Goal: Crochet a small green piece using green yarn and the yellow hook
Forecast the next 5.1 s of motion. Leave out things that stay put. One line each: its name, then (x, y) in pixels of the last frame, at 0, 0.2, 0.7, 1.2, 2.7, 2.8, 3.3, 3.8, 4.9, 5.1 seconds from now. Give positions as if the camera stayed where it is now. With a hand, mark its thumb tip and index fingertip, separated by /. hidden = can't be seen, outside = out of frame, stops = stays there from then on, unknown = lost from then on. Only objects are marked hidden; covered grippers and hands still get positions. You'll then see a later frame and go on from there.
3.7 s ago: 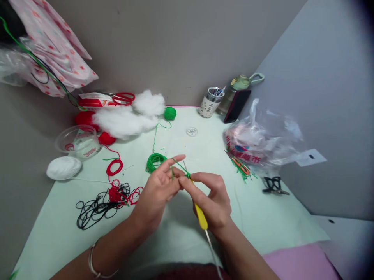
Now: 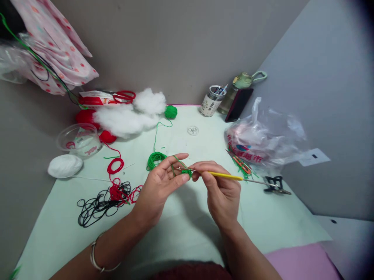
yellow crochet hook: (225, 176) (228, 169) (233, 172) (204, 210) (229, 167) (231, 169) (236, 197) (203, 217) (228, 178) (231, 175)
right hand: (202, 170)/(194, 170) (208, 166)/(200, 168) (214, 171)/(203, 170) (194, 183)/(183, 178) (218, 167)/(206, 171) (217, 169)/(205, 170) (207, 184)/(197, 179) (190, 186)/(180, 180) (205, 173)/(197, 171) (211, 171)/(203, 169)

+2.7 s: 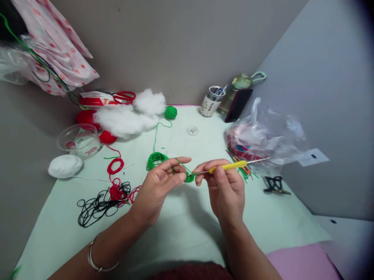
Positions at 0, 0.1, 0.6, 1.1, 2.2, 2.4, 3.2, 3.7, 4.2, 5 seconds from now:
yellow crochet hook: (228, 166) (230, 169) (235, 196) (202, 216) (227, 178) (230, 174) (227, 191) (225, 165) (201, 212) (232, 173)
small green crochet piece: (189, 178) (188, 178) (189, 175) (189, 177) (187, 176) (185, 172) (188, 174) (189, 177) (188, 175) (183, 170)
left hand: (189, 171)/(190, 160) (187, 170)/(189, 161) (190, 173)/(187, 161) (193, 176)/(190, 158) (192, 173)/(191, 159) (189, 170)/(188, 156) (190, 172)/(185, 152) (192, 175)/(184, 150) (193, 176)/(186, 152) (187, 168)/(188, 159)
right hand: (217, 166)/(205, 171) (216, 168)/(204, 170) (206, 184)/(196, 179) (189, 186)/(179, 180) (204, 173)/(196, 171) (210, 171)/(202, 169) (202, 179)/(193, 174) (215, 165)/(204, 170) (190, 185)/(180, 179) (212, 169)/(204, 168)

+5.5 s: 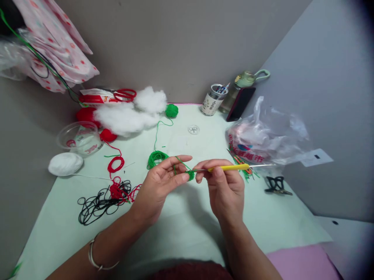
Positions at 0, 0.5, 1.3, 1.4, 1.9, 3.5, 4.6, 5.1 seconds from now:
yellow crochet hook: (229, 167) (220, 204) (228, 176) (227, 163) (217, 175) (199, 161) (236, 179) (227, 173)
small green crochet piece: (191, 175) (187, 174) (189, 176) (190, 179) (189, 180) (173, 165) (209, 171) (202, 161)
left hand: (192, 172)/(191, 158) (189, 174)/(186, 158) (196, 176)/(192, 154) (197, 180)/(199, 161) (195, 172)/(188, 172) (177, 153)/(174, 160) (214, 157)/(205, 155) (206, 156)/(201, 156)
right hand: (215, 166)/(205, 167) (195, 185)/(184, 178) (207, 173)/(199, 171) (218, 163)/(207, 168) (200, 171)/(190, 172) (235, 94)/(242, 92) (211, 169)/(210, 165) (203, 164)/(204, 162)

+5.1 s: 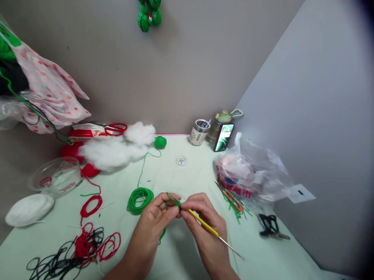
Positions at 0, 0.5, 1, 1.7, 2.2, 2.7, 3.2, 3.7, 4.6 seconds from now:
yellow crochet hook: (203, 223) (202, 220) (206, 219) (205, 226) (200, 233) (205, 224) (209, 215) (206, 206) (221, 221)
left hand: (182, 202)/(180, 199) (181, 203)/(179, 201) (184, 209)/(183, 202) (182, 204)/(182, 196) (177, 203)/(178, 192) (178, 206)/(177, 193) (180, 210)/(180, 195) (180, 211)/(180, 195) (178, 206)/(181, 194)
right hand: (181, 210)/(179, 210) (178, 213)/(179, 209) (182, 210)/(183, 211) (183, 210)/(183, 213) (181, 213)/(178, 216) (184, 213)/(177, 210) (188, 210)/(181, 210) (191, 203)/(184, 203) (195, 211)/(186, 209)

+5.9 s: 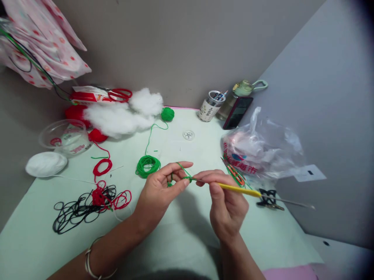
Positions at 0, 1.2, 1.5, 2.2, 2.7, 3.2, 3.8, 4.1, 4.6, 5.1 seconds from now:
yellow crochet hook: (237, 190) (213, 204) (232, 180) (223, 169) (226, 171) (231, 199) (226, 186) (236, 182) (227, 178) (236, 181)
right hand: (212, 182)/(201, 181) (195, 181)/(187, 176) (208, 175)/(202, 174) (213, 169)/(204, 174) (213, 170)/(205, 171) (203, 186)/(194, 180) (200, 178)/(191, 176) (210, 176)/(201, 173) (207, 173)/(199, 172) (215, 177)/(205, 177)

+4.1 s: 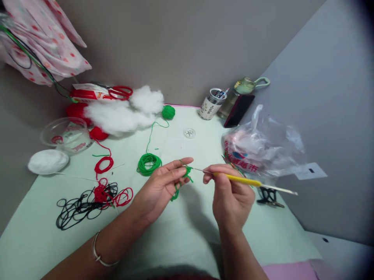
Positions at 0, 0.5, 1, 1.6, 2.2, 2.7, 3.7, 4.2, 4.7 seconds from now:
yellow crochet hook: (238, 179) (229, 175) (238, 178) (209, 209) (224, 193) (228, 173) (235, 193) (233, 200) (221, 200)
small green crochet piece: (188, 171) (192, 175) (193, 178) (191, 177) (190, 176) (190, 173) (191, 175) (189, 174) (192, 179)
right hand: (212, 173)/(203, 171) (208, 171)/(201, 169) (217, 175)/(207, 174) (199, 182)/(190, 177) (203, 178)/(196, 173) (209, 170)/(200, 169) (210, 182)/(200, 180) (207, 183)/(197, 177) (202, 178)/(194, 173)

